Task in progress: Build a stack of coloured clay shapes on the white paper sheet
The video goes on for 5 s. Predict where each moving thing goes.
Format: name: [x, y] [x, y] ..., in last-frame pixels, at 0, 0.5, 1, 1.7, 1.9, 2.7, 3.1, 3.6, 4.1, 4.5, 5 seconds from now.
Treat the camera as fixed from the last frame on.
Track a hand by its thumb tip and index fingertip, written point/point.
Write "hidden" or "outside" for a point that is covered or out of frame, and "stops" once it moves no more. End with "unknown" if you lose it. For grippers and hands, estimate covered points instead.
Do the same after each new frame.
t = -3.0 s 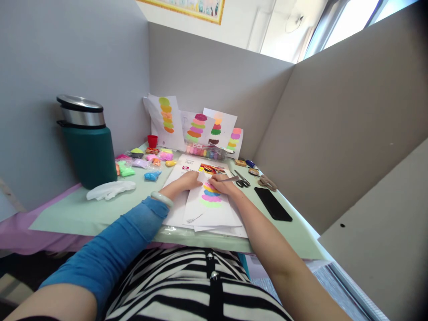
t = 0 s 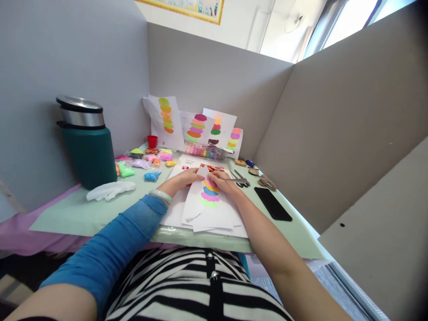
metal fork: hidden hidden hidden [233, 177] [234, 177] [233, 175] [233, 180] [222, 183] [226, 183] [229, 182] [230, 182]

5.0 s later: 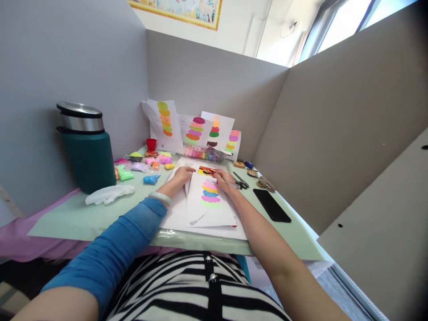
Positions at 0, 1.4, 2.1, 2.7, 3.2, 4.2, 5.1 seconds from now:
metal fork: [229, 184] [220, 194] [223, 194] [221, 194] [221, 193] [223, 194] [221, 189]

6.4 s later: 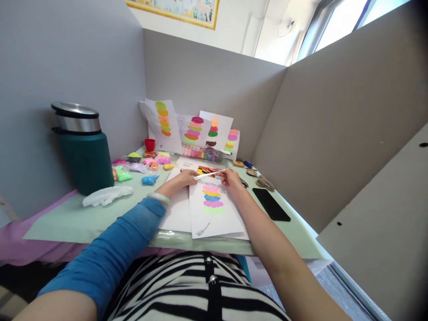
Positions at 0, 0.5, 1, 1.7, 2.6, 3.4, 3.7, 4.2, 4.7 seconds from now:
metal fork: [209, 175] [208, 174] [205, 172] [214, 164] [222, 166] [217, 166] [216, 168] [212, 172] [213, 173]
left hand: [196, 183]/[201, 178] [197, 176]/[196, 176] [197, 169]/[194, 174] unknown
right hand: [222, 171]/[222, 171] [218, 174]/[218, 174] [214, 176]/[216, 180] [218, 169]/[218, 170] [222, 165]/[224, 170] [214, 170]/[216, 175] [211, 172]/[216, 176] [209, 178]/[213, 179] [210, 180]/[213, 180]

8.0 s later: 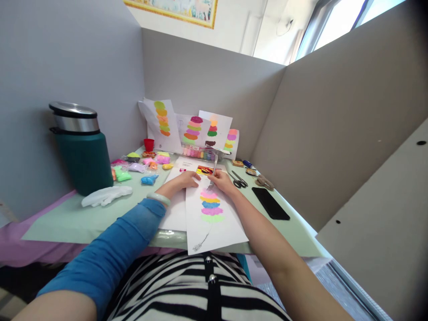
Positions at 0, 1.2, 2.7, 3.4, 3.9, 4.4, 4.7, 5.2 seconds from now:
metal fork: [214, 170] [210, 172] [219, 170] [216, 171] [215, 174] [211, 182] stops

